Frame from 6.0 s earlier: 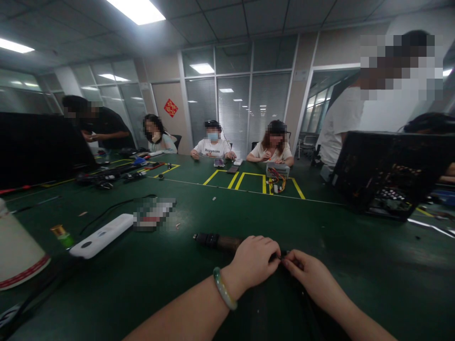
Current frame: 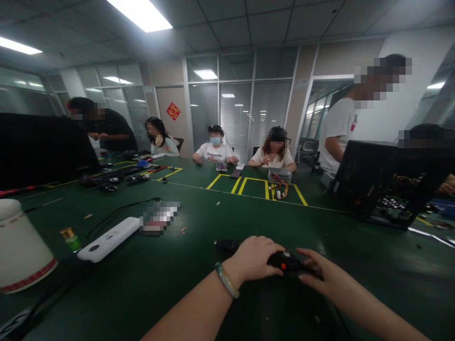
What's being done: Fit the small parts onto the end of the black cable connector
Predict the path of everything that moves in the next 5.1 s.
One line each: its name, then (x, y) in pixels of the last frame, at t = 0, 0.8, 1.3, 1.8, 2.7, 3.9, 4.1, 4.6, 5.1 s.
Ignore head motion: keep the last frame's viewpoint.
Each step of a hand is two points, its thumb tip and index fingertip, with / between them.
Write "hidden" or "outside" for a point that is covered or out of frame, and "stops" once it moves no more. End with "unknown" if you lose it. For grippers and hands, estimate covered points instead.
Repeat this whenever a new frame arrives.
black corded electric screwdriver: (261, 255) (259, 259) (256, 267) (251, 255) stops
small metal ring fitting: hidden (305, 324) (302, 292) (305, 284) (295, 266) (293, 266) (296, 266) (294, 270) (294, 274)
left hand: (285, 278)/(286, 251) (297, 285)/(289, 265) (298, 288)/(295, 270) (294, 275)/(288, 258) (291, 270)/(288, 264) (290, 273)/(287, 266) (291, 274)/(288, 266) (292, 275)/(290, 268) (292, 276)/(290, 272)

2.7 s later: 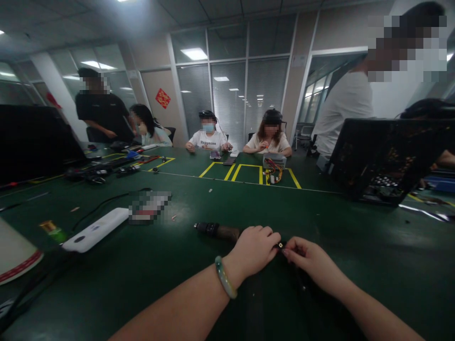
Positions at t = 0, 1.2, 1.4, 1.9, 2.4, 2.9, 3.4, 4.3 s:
left hand: (279, 250)/(276, 245) (278, 253)/(275, 246) (279, 253)/(276, 246) (279, 254)/(278, 248) (279, 255)/(278, 252) (280, 256)/(279, 251) (281, 257)/(277, 252) (281, 260)/(278, 250)

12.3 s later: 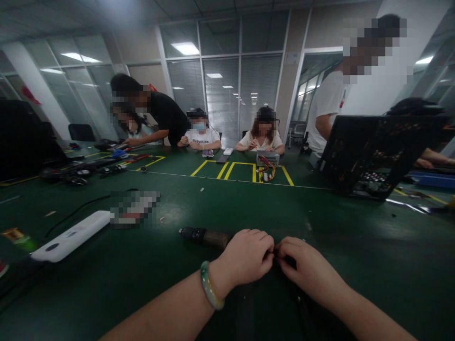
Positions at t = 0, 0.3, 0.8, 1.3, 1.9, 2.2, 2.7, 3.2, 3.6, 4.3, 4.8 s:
right hand: (284, 259)/(283, 265) (283, 260)/(284, 265) (283, 260)/(282, 267) (282, 261)/(280, 266) (277, 254)/(274, 261) (276, 256)/(272, 257) (276, 255)/(274, 261) (277, 253)/(275, 258) stops

